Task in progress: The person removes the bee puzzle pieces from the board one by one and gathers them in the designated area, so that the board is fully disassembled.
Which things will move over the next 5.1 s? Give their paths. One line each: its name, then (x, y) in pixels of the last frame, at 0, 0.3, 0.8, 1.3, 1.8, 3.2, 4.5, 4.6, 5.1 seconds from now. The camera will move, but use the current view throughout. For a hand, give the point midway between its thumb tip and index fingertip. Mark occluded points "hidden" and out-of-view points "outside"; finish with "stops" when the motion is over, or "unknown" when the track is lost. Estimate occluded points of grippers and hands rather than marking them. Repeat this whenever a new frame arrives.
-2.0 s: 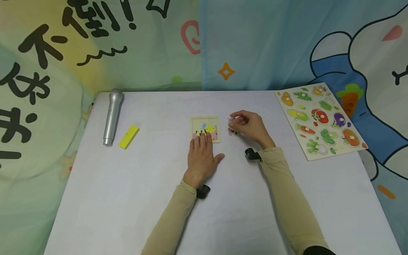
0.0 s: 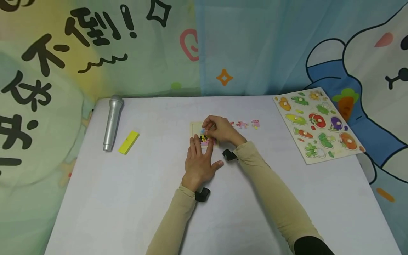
striped bee body puzzle piece with blue wing: (204, 135) (212, 126) (245, 125) (245, 135) (243, 136) hidden hidden hidden (244, 135)
yellow bee head puzzle piece: (211, 134) (211, 134) (211, 134) (211, 134) (211, 134) (211, 134) (222, 128) (230, 126) (259, 126)
right hand: (209, 129) (218, 123) (249, 119) (251, 130) (250, 134) (226, 128) (230, 126) (237, 125) (265, 124)

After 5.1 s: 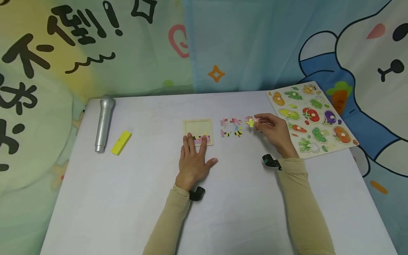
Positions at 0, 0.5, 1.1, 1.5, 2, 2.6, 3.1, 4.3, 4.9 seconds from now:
yellow bee head puzzle piece: (252, 123) (253, 130) (250, 131) stops
right hand: (258, 120) (258, 128) (256, 130) (256, 130) (256, 130) (256, 125) (224, 122) (192, 138) (193, 139)

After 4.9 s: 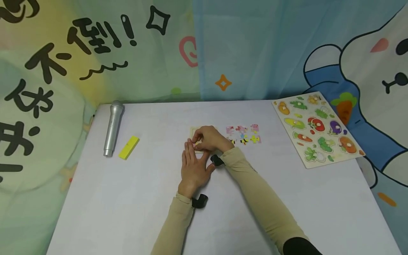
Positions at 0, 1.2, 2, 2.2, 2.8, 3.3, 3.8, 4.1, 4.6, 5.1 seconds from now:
pink corner puzzle piece: (196, 145) (201, 134) (241, 136) (241, 142) (236, 148) (235, 150) stops
right hand: (200, 145) (206, 132) (243, 135) (245, 141) (241, 147) (240, 150) (239, 152) (236, 149) (215, 142) (205, 146)

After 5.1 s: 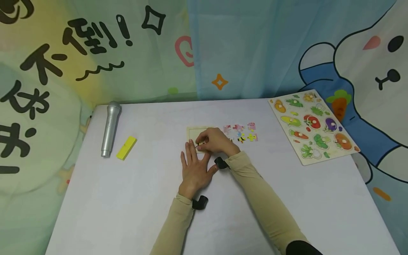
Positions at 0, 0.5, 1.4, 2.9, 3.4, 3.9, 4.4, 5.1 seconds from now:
pink edge puzzle piece with black and yellow stripes: (201, 146) (200, 144) (219, 130) (247, 149) stops
right hand: (202, 145) (202, 146) (220, 132) (248, 149) (252, 148) (250, 147) (250, 148) (223, 142)

